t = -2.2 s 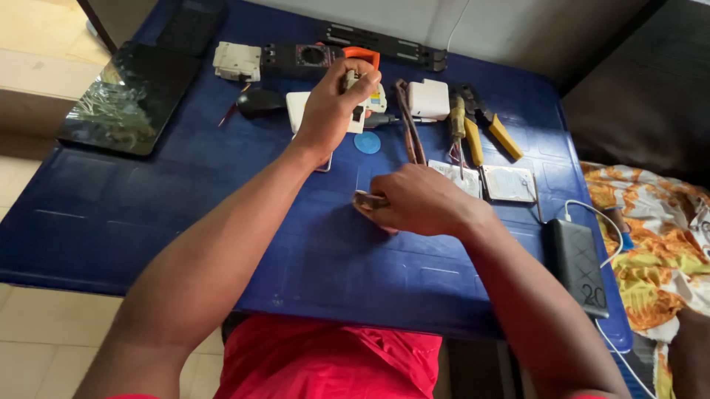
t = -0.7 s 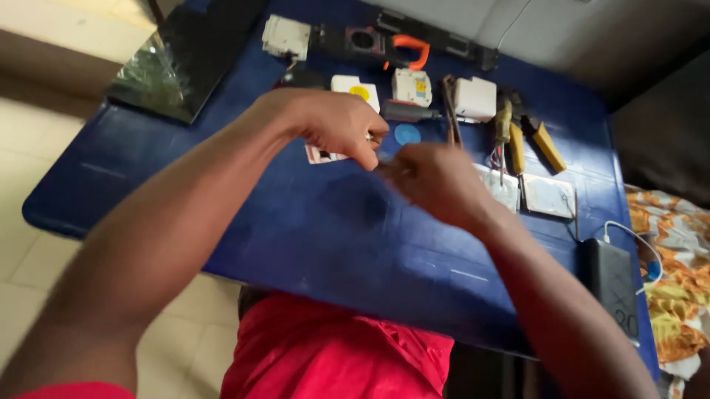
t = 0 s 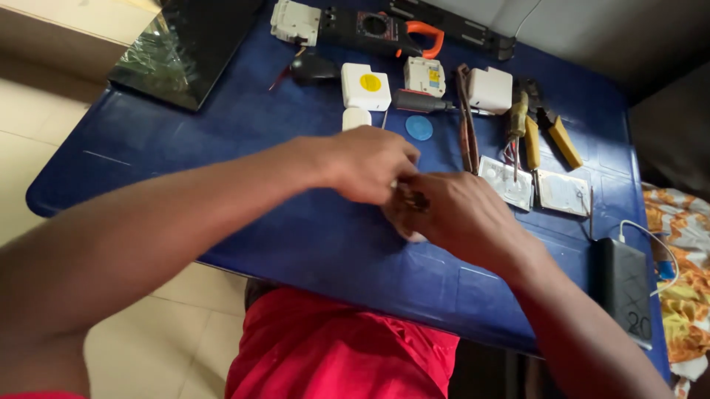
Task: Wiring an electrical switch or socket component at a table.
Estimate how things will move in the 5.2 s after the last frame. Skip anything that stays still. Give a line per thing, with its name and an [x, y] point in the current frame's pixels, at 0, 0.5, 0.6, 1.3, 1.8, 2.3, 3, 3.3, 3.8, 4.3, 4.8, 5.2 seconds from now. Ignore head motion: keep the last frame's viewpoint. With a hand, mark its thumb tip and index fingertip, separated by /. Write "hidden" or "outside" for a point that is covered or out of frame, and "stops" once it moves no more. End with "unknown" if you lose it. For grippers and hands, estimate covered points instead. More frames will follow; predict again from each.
white circuit breaker with black switch: [329, 177] [325, 202] [322, 201] [296, 189] [370, 204] [356, 226] [183, 231] [108, 219] [157, 199] [197, 183] [231, 169] [98, 247]
yellow patterned cloth: [406, 211] [334, 232] [315, 235] [325, 218] [427, 206] [391, 247] [268, 259] [198, 252] [417, 168] [376, 196] [299, 180] [191, 236]
silver Allen key: [385, 117] [385, 117] [385, 117] [385, 117] [385, 117] [385, 117] [385, 117] [385, 117] [375, 124] [368, 129] [335, 138] [335, 138]
left hand: [394, 200]/[410, 190] [321, 231]/[338, 206] [302, 235]/[323, 209] [330, 219]/[312, 194] [373, 220]/[401, 195] [358, 238]/[385, 206] [243, 256]/[243, 245] [169, 233]/[160, 223] [397, 176]/[388, 170] [355, 169]/[350, 160] [269, 157]/[272, 152] [162, 243]/[153, 237]
right hand: [395, 212]/[401, 206] [328, 226]/[338, 221] [309, 236]/[320, 228] [349, 194]/[341, 183] [435, 194]/[447, 189] [395, 269]/[387, 229] [272, 276]/[270, 257] [206, 259]/[208, 229] [410, 171]/[419, 164] [369, 182]/[370, 190] [282, 169]/[294, 167] [181, 249]/[187, 236]

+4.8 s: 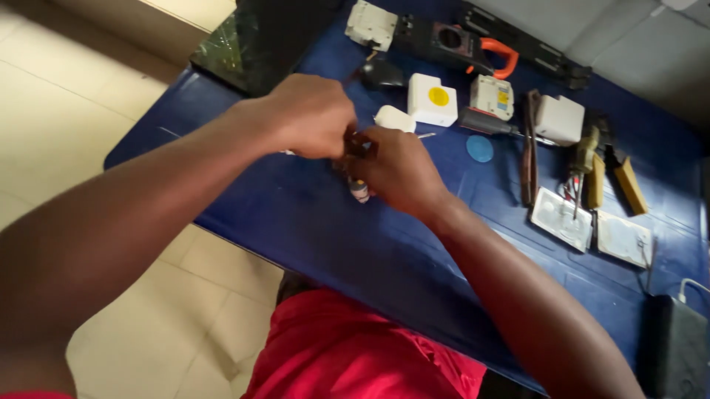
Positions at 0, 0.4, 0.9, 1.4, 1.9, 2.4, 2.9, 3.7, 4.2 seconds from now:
white circuit breaker with black switch: [291, 151] [166, 203] [176, 208] [186, 212] [357, 160] [304, 193] [377, 184] [409, 153] [433, 129]
yellow patterned cloth: [356, 172] [250, 209] [377, 169] [270, 231] [383, 161] [327, 205] [438, 180] [433, 171] [465, 162]
left hand: [329, 145]/[332, 141] [222, 210]/[213, 203] [373, 180]/[372, 152] [230, 235]/[214, 232] [369, 171]/[370, 147] [306, 206]/[314, 194] [381, 196]/[391, 177] [448, 155]/[449, 136] [473, 110]/[477, 102]
right hand: [343, 159]/[353, 159] [239, 219]/[245, 208] [378, 185]/[369, 167] [269, 243]/[264, 231] [384, 176]/[381, 154] [327, 213]/[330, 203] [440, 187]/[442, 178] [433, 193]/[443, 188] [457, 181]/[475, 177]

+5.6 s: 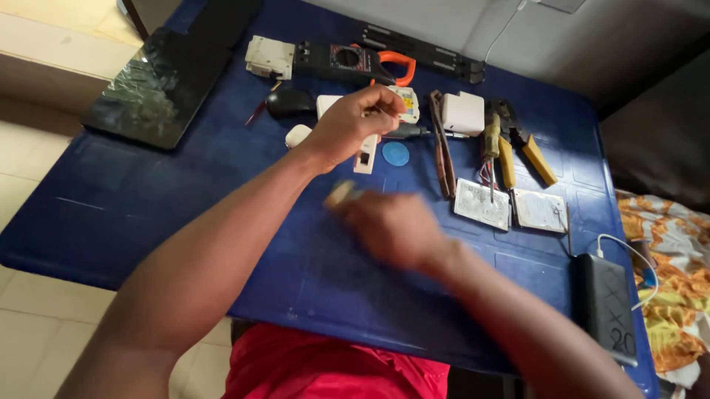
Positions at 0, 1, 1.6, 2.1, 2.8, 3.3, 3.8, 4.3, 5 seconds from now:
white circuit breaker with black switch: [367, 146] [375, 127] [377, 149] [390, 142] [393, 140] [393, 146] [395, 155] [392, 164] [411, 144]
yellow patterned cloth: [342, 196] [347, 217] [410, 209] [415, 155] [398, 156] [404, 162] [407, 171] [413, 160] [451, 116]
left hand: [394, 121]/[401, 113] [360, 90]/[396, 83] [378, 119]/[408, 108] [396, 109]/[411, 102] [384, 107]/[408, 112] [388, 104]/[410, 107] [396, 117]/[418, 110] [396, 119]/[419, 105] [427, 93]/[434, 101]
right hand: [353, 224]/[349, 215] [357, 234]/[347, 214] [421, 200]/[405, 182] [417, 161]/[442, 143] [389, 167]/[401, 157] [398, 178]/[405, 168] [401, 175]/[412, 156] [410, 174]/[415, 153] [442, 141]/[456, 111]

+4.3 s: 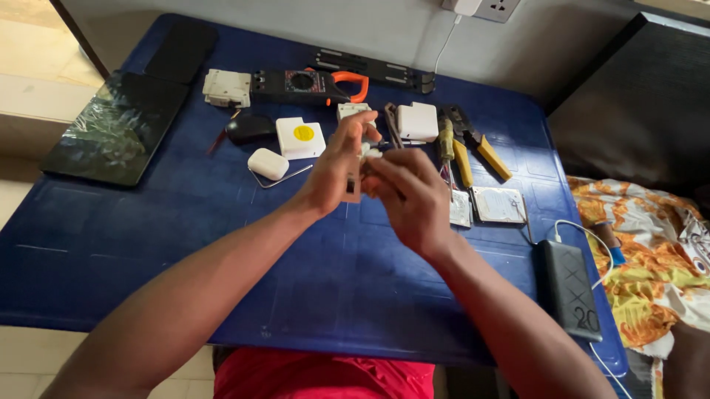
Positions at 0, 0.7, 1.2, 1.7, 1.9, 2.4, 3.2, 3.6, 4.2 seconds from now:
white circuit breaker with black switch: [355, 173] [372, 152] [450, 134] [439, 138] [428, 143] [438, 142] [421, 127] [421, 127] [415, 121]
yellow patterned cloth: [372, 166] [401, 122] [482, 102] [487, 127] [518, 128] [480, 123] [450, 106] [519, 130] [446, 86]
left hand: [352, 130]/[375, 115] [380, 103]/[388, 110] [490, 93]/[490, 93] [479, 116]/[460, 123] [470, 125]/[447, 130] [474, 123]/[453, 127] [455, 115]/[436, 115] [451, 117]/[434, 117] [441, 104]/[428, 103]
right hand: [371, 180]/[372, 159] [396, 146]/[405, 117] [483, 105]/[490, 84] [491, 127]/[498, 119] [523, 128]/[533, 120] [482, 123]/[488, 121] [448, 117]/[444, 108] [521, 135]/[525, 141] [440, 103]/[441, 84]

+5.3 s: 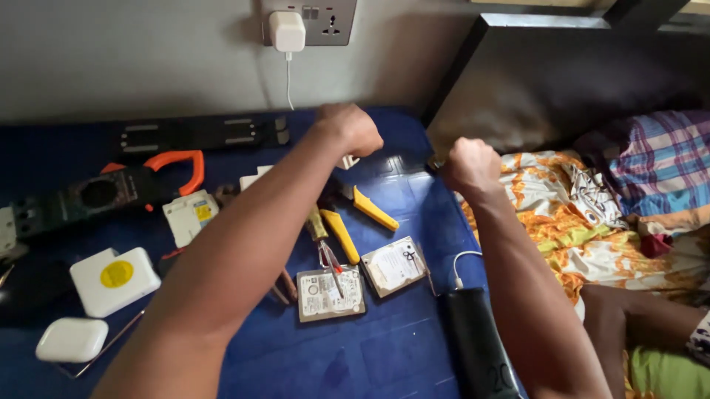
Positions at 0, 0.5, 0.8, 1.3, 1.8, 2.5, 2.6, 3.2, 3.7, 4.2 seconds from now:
white circuit breaker with black switch: [348, 160] [328, 186] [355, 194] [323, 186] [297, 201] [270, 175] [264, 172] [267, 158] [258, 173] [267, 162]
yellow patterned cloth: [437, 166] [413, 169] [396, 171] [436, 177] [349, 187] [314, 149] [306, 142] [301, 130] [301, 129] [298, 125]
black folding laptop stand: [204, 134] [204, 134] [204, 134] [204, 134] [204, 134] [204, 134] [204, 134] [195, 124] stops
plain white power adapter: [255, 181] [255, 181] [255, 181] hidden hidden [262, 198] [259, 197] stops
left hand: [361, 142]/[356, 144] [360, 192]/[343, 183] [389, 200]/[369, 192] [362, 205]/[343, 194] [325, 214]/[341, 199] [296, 174]/[280, 169] [293, 166]/[281, 161] [298, 143]/[285, 115] [285, 164]/[272, 156] [291, 138]/[279, 114]
right hand: [448, 165]/[458, 161] [360, 189]/[365, 173] [398, 193]/[408, 181] [437, 170]/[454, 161] [348, 193]/[357, 180] [309, 161]/[304, 155] [306, 153]/[300, 149] [300, 138]/[298, 131] [304, 133]/[302, 128] [304, 142]/[293, 118]

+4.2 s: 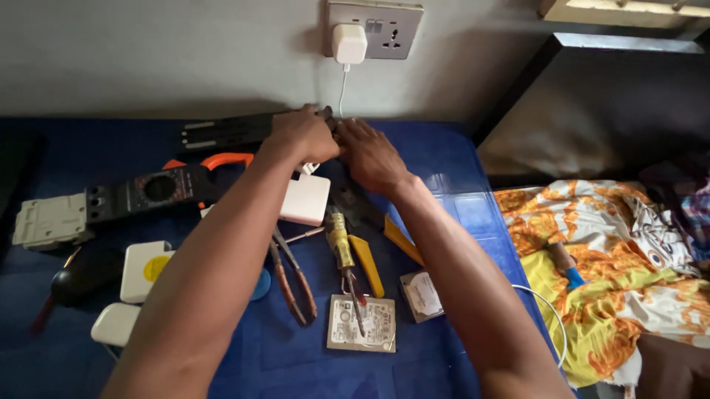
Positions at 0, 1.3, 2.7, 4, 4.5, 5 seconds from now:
white circuit breaker with black switch: [308, 166] [398, 184] [336, 218] [252, 320] [251, 307] [237, 319]
yellow patterned cloth: [342, 133] [464, 149] [439, 188] [296, 292] [243, 325] [233, 332]
left hand: [335, 145]/[324, 120] [425, 180]/[413, 174] [341, 210]/[373, 163] [212, 294]/[281, 253] [211, 286]/[270, 246] [192, 301]/[257, 256]
right hand: [347, 150]/[338, 126] [468, 159]/[471, 156] [443, 179]/[435, 196] [287, 297]/[294, 267] [253, 329]/[234, 329] [246, 337]/[228, 341]

